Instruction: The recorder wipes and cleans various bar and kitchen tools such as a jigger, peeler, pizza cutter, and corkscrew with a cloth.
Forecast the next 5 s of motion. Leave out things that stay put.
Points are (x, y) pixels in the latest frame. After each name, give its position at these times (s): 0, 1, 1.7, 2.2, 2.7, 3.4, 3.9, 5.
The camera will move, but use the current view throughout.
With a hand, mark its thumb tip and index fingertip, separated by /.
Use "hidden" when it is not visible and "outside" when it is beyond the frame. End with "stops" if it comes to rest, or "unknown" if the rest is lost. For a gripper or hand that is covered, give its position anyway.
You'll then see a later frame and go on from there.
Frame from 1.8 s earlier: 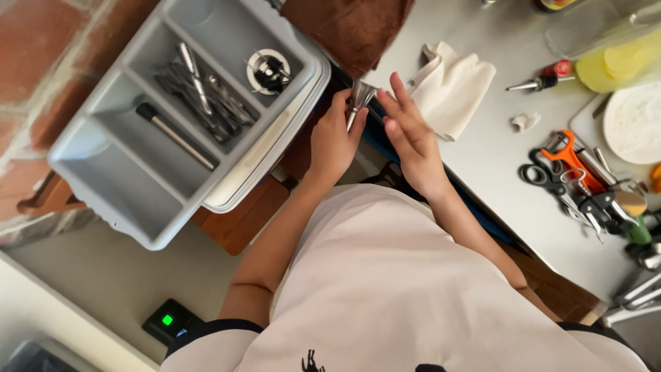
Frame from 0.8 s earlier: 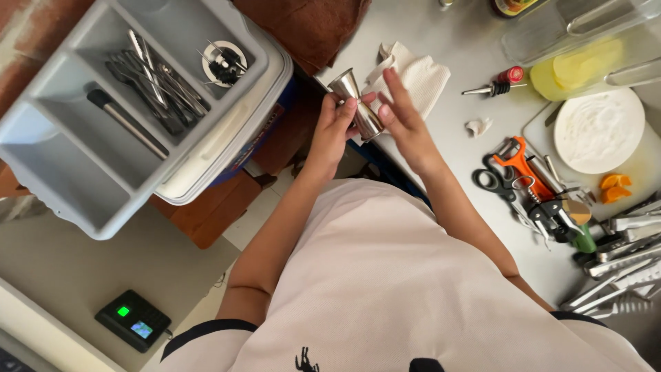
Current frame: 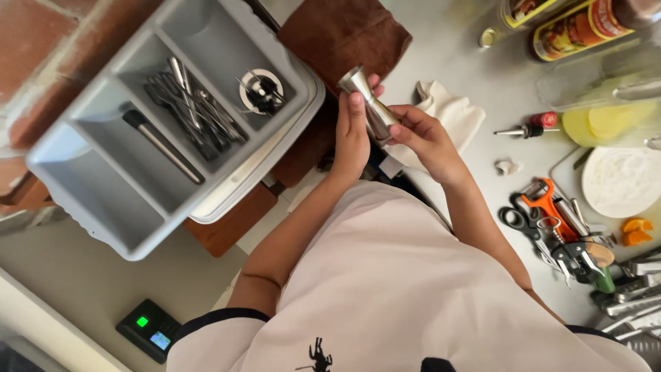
steel jigger: (368, 103) outside outside outside outside stops
left hand: (351, 96)/(369, 79) (443, 5)/outside outside outside outside (446, 13)/outside (448, 114)/(465, 101) (506, 129)/(528, 111)
right hand: (394, 126)/(382, 113) (438, 17)/outside outside outside outside outside/(475, 4) (475, 85)/(439, 115) (532, 136)/(550, 122)

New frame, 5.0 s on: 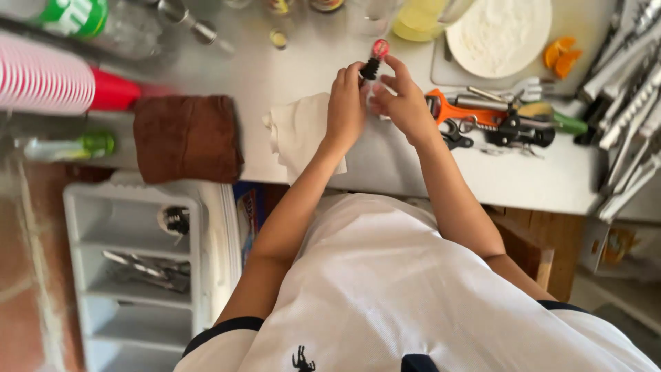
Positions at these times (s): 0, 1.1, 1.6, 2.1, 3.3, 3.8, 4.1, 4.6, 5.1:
black and steel pour spout: (368, 71) (171, 228) hidden hidden hidden hidden hidden hidden hidden
orange peeler: (460, 112) (460, 112) (460, 112) (460, 112) (460, 112) (455, 127) (445, 120) (462, 106) (467, 94)
left hand: (362, 90)/(362, 64) (207, 228)/(168, 228) (201, 235)/(197, 223) (297, 200)/(289, 224) (433, 140)/(440, 93) (444, 144)/(442, 103) (438, 122)/(438, 112) (389, 105)/(394, 100) (426, 130)/(408, 125)
right hand: (377, 86)/(385, 58) (186, 230)/(169, 221) (202, 216)/(196, 212) (318, 176)/(328, 203) (450, 154)/(472, 131) (438, 160)/(468, 138) (425, 148)/(452, 118) (445, 110)/(447, 110) (455, 102)/(448, 103)

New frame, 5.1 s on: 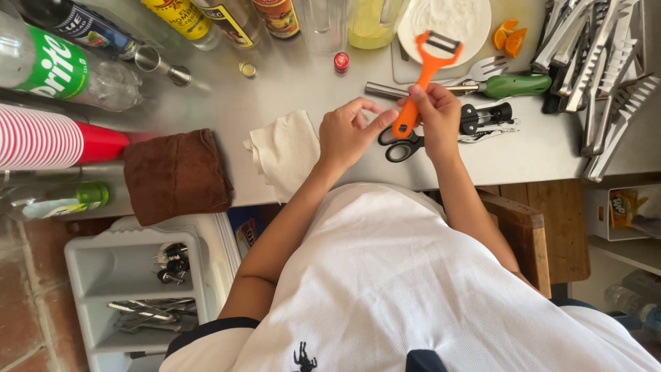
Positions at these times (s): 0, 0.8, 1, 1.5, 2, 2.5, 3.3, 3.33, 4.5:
orange peeler: (426, 79) (274, 146) (263, 152) (292, 164) (312, 107) (317, 108) (287, 144) (286, 149) (156, 307)
white cloth: (284, 151) (267, 148) (298, 152) (262, 112) (276, 123) (297, 122) (319, 162) (321, 164) (299, 146)
left hand: (393, 117)/(378, 117) (276, 151)/(289, 141) (261, 155)/(281, 147) (271, 143)/(289, 134) (303, 139)/(290, 110) (341, 160)/(305, 116) (301, 162)/(276, 142) (296, 167)/(274, 146) (176, 305)/(174, 312)
right hand: (416, 87)/(411, 91) (303, 145)/(315, 125) (295, 142)/(290, 132) (296, 150)/(274, 140) (324, 107)/(298, 112) (321, 79)/(309, 103) (283, 129)/(285, 135) (282, 133)/(285, 130) (177, 307)/(179, 302)

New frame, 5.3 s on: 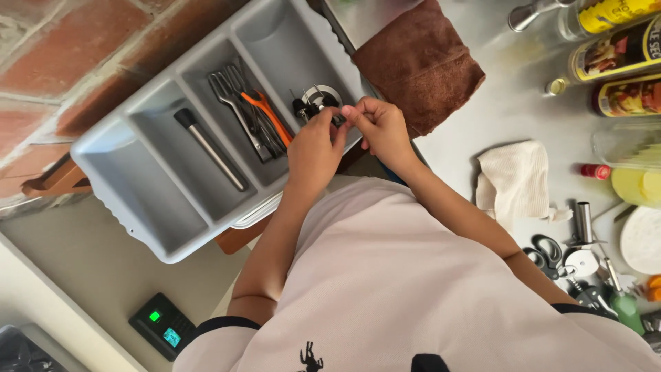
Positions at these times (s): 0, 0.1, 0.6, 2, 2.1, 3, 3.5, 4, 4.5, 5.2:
white cloth: (514, 183) (514, 183) (514, 183) (514, 183) (514, 183) (516, 212) (655, 204) (642, 205) (633, 218) outside
steel pizza cutter: (582, 245) (582, 245) (582, 245) (595, 244) (593, 235) (586, 187) (600, 186) (618, 181) (626, 183) (604, 212)
left hand: (347, 124)/(339, 115) (342, 125)/(340, 109) (451, 127)/(452, 125) (571, 227)/(589, 226) (558, 220)/(581, 217) (562, 193)/(559, 198) (588, 196)/(568, 195) (595, 191)/(573, 195) (579, 192)/(605, 157) (571, 219)/(591, 192)
right hand: (346, 109)/(352, 125) (350, 102)/(348, 120) (482, 133)/(472, 123) outside/(646, 311) outside/(644, 306) (514, 194)/(527, 198) (592, 210)/(638, 194) (584, 212)/(618, 196) (638, 217)/(653, 208) (620, 221)/(660, 199)

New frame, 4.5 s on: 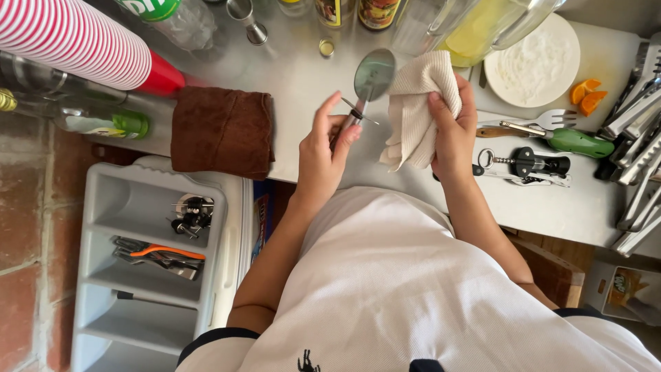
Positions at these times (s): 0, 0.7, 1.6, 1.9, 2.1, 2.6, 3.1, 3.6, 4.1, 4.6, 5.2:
white cloth: (417, 106) (406, 89) (412, 112) (401, 136) (391, 149) (362, 157) (314, 190) (218, 253) (166, 280) (165, 298) (153, 304)
steel pizza cutter: (364, 100) (378, 130) (361, 113) (370, 119) (371, 123) (327, 166) (271, 212) (176, 268) (136, 301) (159, 300) (136, 319)
left hand: (356, 129)/(338, 95) (378, 148)/(358, 124) (360, 132)/(339, 120) (366, 138)/(353, 141) (365, 140)/(355, 147) (337, 189)/(335, 170) (308, 226)/(296, 206) (224, 268)/(210, 255) (186, 291)/(175, 282) (201, 291)/(184, 284) (185, 300)/(160, 303)
right hand: (434, 95)/(443, 75) (411, 117)/(401, 86) (418, 109)/(414, 85) (387, 130)/(391, 110) (385, 126)/(390, 105) (358, 140)/(350, 124) (323, 174)/(322, 155) (220, 237)/(217, 221) (167, 263)/(159, 248) (165, 285)/(157, 270) (151, 289)/(144, 274)

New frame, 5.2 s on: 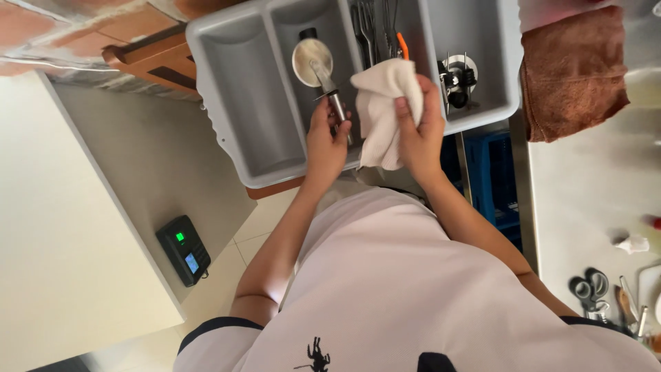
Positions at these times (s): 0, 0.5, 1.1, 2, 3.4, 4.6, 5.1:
white cloth: (386, 110) (446, 110) (379, 112) (466, 136) (579, 328) (611, 284) (611, 284)
steel pizza cutter: (326, 87) (385, 74) (332, 94) (332, 88) stops
black-handled scissors: (591, 302) (591, 302) (591, 302) (591, 302) (564, 285) (543, 151) (373, 103)
left hand: (346, 122)/(327, 95) (397, 111)/(379, 78) (354, 123)/(328, 94) (440, 135)/(443, 102) (547, 287)/(589, 277) (514, 185)/(524, 146) (361, 126)/(359, 112)
right hand: (400, 98)/(411, 79) (462, 100)/(481, 83) (392, 101)/(402, 78) (486, 125)/(499, 111) (606, 346)/(610, 340) (529, 161)/(529, 145) (372, 118)/(377, 90)

